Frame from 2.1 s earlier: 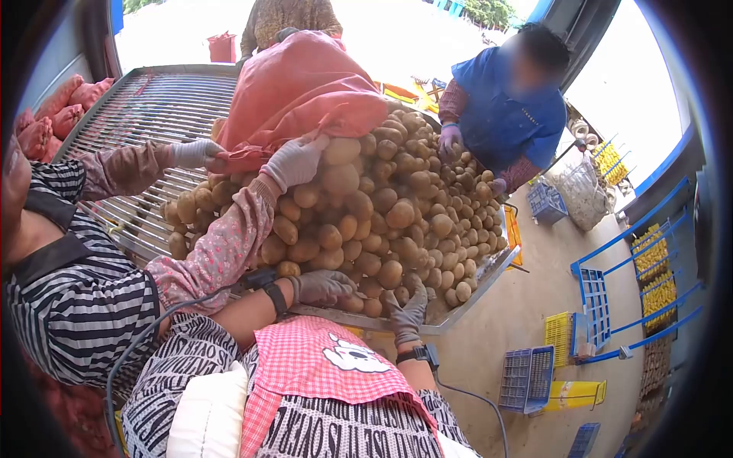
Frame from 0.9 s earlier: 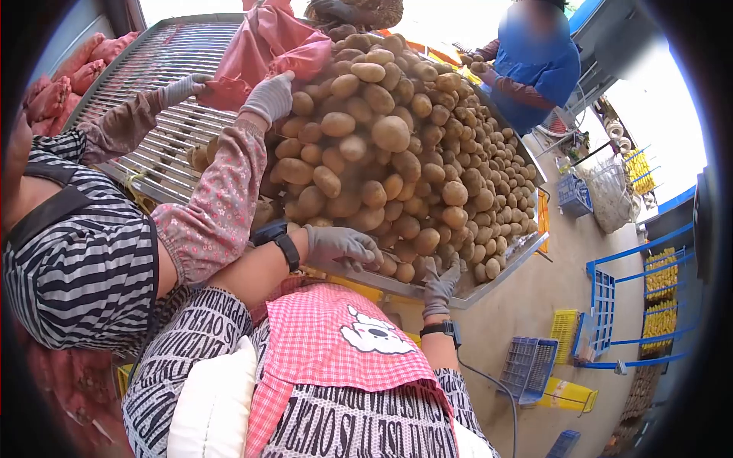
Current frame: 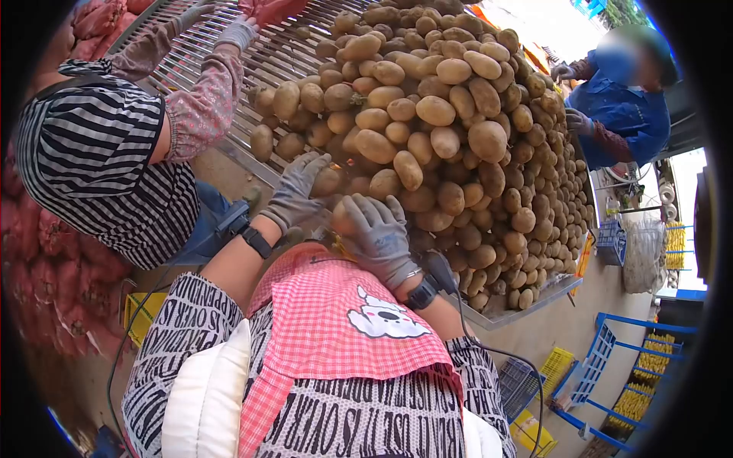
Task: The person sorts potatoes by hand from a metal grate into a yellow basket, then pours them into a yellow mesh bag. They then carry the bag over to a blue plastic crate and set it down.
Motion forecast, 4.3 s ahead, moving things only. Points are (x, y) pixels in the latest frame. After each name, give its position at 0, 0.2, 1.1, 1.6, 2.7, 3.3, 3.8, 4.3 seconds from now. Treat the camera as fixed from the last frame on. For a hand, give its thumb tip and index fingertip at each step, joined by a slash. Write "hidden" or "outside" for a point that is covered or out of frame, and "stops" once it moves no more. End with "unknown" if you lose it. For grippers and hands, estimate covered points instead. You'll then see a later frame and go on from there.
pair of oval potatoes: (326, 182) (316, 168) (351, 136) (335, 146) (459, 382) hidden hidden hidden
pair of oval potatoes: (342, 218) (342, 217) (389, 172) (447, 170) (418, 391) hidden hidden hidden
handful of potatoes with a large round one: (488, 141) (488, 141) (488, 141) (488, 141) (488, 141) (496, 140) (480, 122) (460, 90)
left hand: (327, 195)/(324, 155) (327, 186)/(317, 151) (339, 129)/(358, 121) (297, 131)/(339, 131) (466, 372)/(459, 372) (502, 174)/(526, 167) (485, 139)/(503, 97) (468, 109)/(476, 72)
right hand: (349, 237)/(354, 196) (338, 231)/(342, 191) (371, 186)/(397, 154) (488, 187)/(446, 155) (422, 397)/(421, 386) (515, 265)/(531, 255) (506, 243)/(532, 229) (503, 236)/(527, 242)

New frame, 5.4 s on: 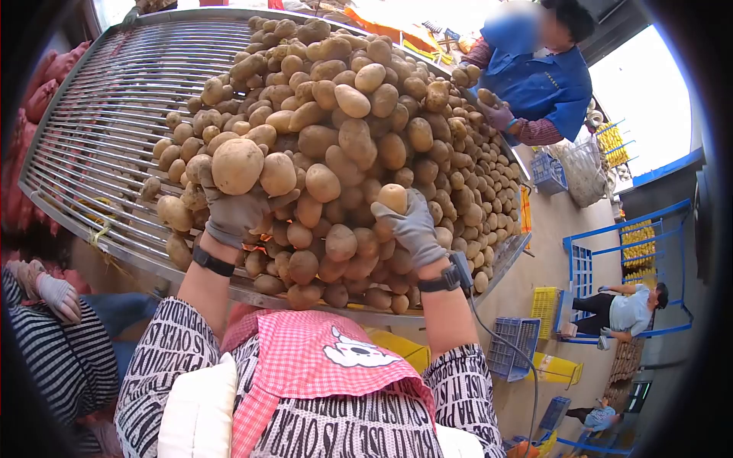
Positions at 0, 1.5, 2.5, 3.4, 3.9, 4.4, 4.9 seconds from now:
handful of potatoes with a large round one: (246, 168) (447, 374) hidden hidden hidden hidden hidden
pair of oval potatoes: (393, 199) (438, 418) hidden hidden hidden hidden hidden
handful of potatoes: hidden hidden hidden (409, 146) (354, 158) (343, 159) (341, 157)
left hand: (197, 165)/(260, 139) (464, 353)/(458, 381) (304, 213)/(314, 205) (318, 147)/(326, 124) (319, 154)/(329, 128) stops
right hand: (378, 206)/(392, 194) (451, 434)/(449, 407) (404, 222)/(410, 205) (391, 159)/(414, 137) (337, 175)/(359, 144) (332, 178)/(355, 146) (326, 173)/(354, 143)

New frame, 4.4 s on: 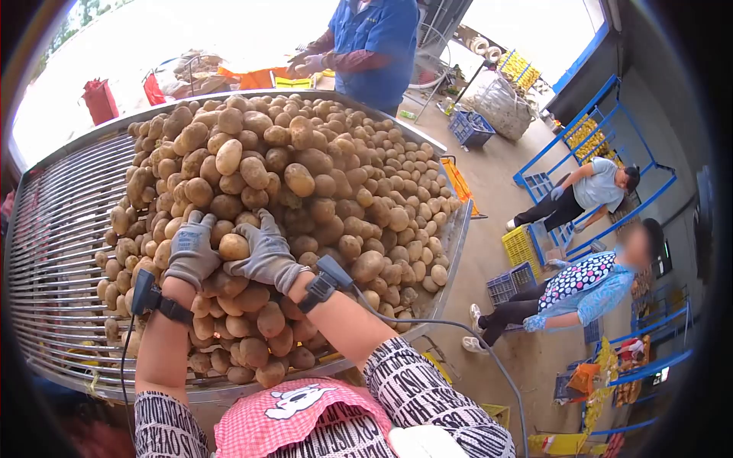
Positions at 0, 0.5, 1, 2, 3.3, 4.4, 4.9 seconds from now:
yellow mesh bag: (435, 366) (435, 366) (435, 366) (435, 366) (435, 366) (407, 386) (413, 390)
handful of potatoes: (203, 219) (198, 219) (218, 234) (441, 385) hidden hidden hidden
handful of potatoes: (234, 246) (231, 246) (273, 241) (452, 399) hidden hidden hidden
left hand: (218, 252)/(212, 218) (216, 249)/(210, 221) (221, 255)/(211, 221) (452, 367)/(450, 378) (374, 368)/(378, 372) (335, 376)/(334, 366) (337, 376)/(333, 368)
right hand: (231, 270)/(240, 227) (224, 267)/(238, 225) (267, 259)/(271, 223) (471, 401)/(459, 392) (449, 400)/(444, 399) (407, 413)/(412, 411) (410, 415)/(419, 419)

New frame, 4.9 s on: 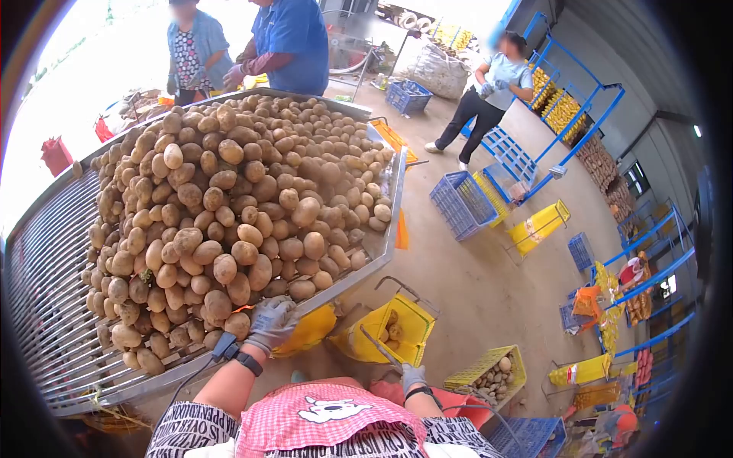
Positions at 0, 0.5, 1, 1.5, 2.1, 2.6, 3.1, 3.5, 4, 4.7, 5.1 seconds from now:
yellow mesh bag: (392, 330) (404, 330) (413, 326) (408, 319) (412, 315) (423, 304) (422, 315) (415, 314) (417, 305) (414, 311) (419, 298)
metal bag stand: (412, 295) (414, 296) (408, 299) (408, 297) (401, 293) (405, 290) (408, 301) (413, 281) (419, 281) stops
left hand: (299, 316)/(294, 310) (299, 306)/(292, 310) (364, 332)/(355, 315) (375, 341)/(369, 330) (372, 347)/(357, 355) (379, 260)/(382, 270) (380, 272)/(381, 271) (399, 278)/(392, 275) (406, 369)/(397, 361) (398, 317)/(377, 313) (394, 315)/(371, 304)
right hand: (405, 364)/(417, 367) (412, 364)/(412, 366) (411, 346)/(414, 349) (411, 343)/(416, 347) (413, 341)/(414, 345) (420, 329)/(421, 331) (423, 327)/(421, 329) (414, 339)/(411, 338) (421, 337)/(418, 334) (425, 358)/(420, 358) (438, 346)/(433, 349)

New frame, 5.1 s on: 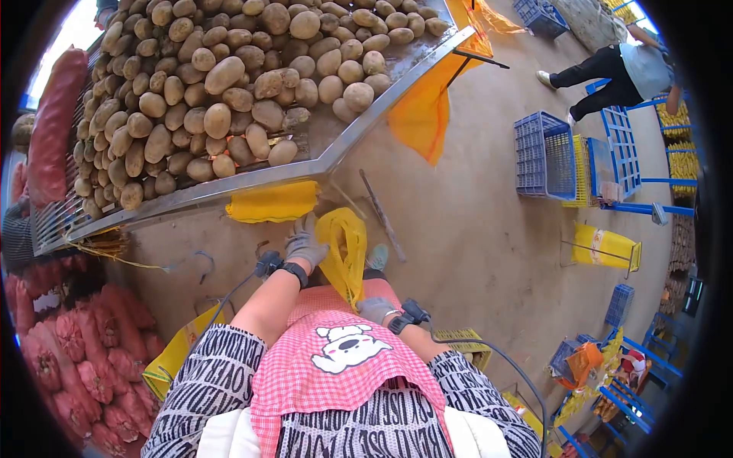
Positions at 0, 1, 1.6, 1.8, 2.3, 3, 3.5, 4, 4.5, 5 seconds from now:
yellow mesh bag: (342, 250) (350, 269) (385, 293) (417, 299) (461, 298) (515, 210) (545, 144) (553, 121) (553, 115) (547, 115)
left hand: (328, 245)/(310, 215) (317, 258)/(321, 265) (353, 309)/(361, 317) (394, 307)/(400, 313) (474, 296)/(477, 303) (522, 191)/(519, 194) (563, 126)/(556, 126) (561, 87)/(558, 90) (569, 90)/(568, 91) (564, 91)/(561, 92)
right hand: (363, 314)/(361, 311) (397, 299)/(394, 294) (446, 325)/(442, 323) (462, 352)/(460, 353) (484, 367)/(480, 363) (560, 258)/(562, 255) (592, 178)/(593, 175) (597, 133)/(593, 136) (589, 125)/(588, 131) (591, 130)/(589, 135)

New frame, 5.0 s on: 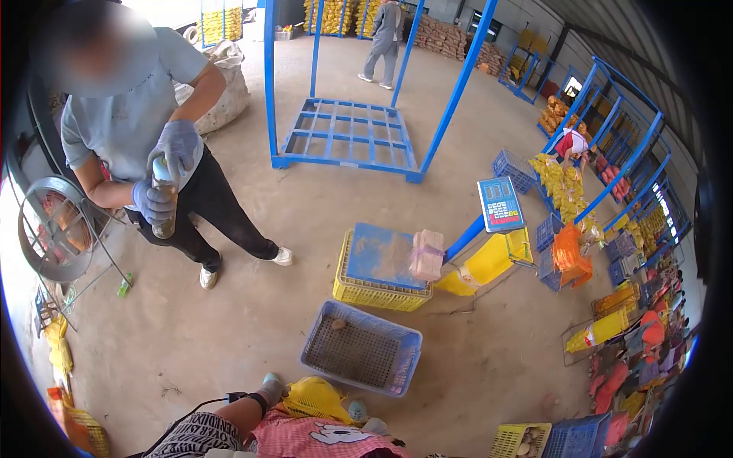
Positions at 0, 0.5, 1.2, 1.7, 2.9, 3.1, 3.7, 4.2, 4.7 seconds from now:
yellow mesh bag: (314, 400) (326, 387) (328, 379) (328, 369) (318, 375) (318, 375) hidden hidden hidden
left hand: (286, 393)/(286, 392) (305, 358)/(307, 361) (302, 345)/(307, 344) (287, 343)/(291, 341) (211, 439)/(215, 437) (170, 427)/(173, 425) (127, 310)/(130, 308) (111, 223)/(114, 227) (174, 96)/(182, 98)
right hand: (358, 413)/(363, 407) (363, 394)/(365, 389) (375, 379)/(375, 371) (368, 374)/(368, 368) (348, 391)/(353, 386) (334, 388)/(342, 385) (248, 326)/(255, 329) (188, 158)/(183, 168) (206, 92)/(205, 97)

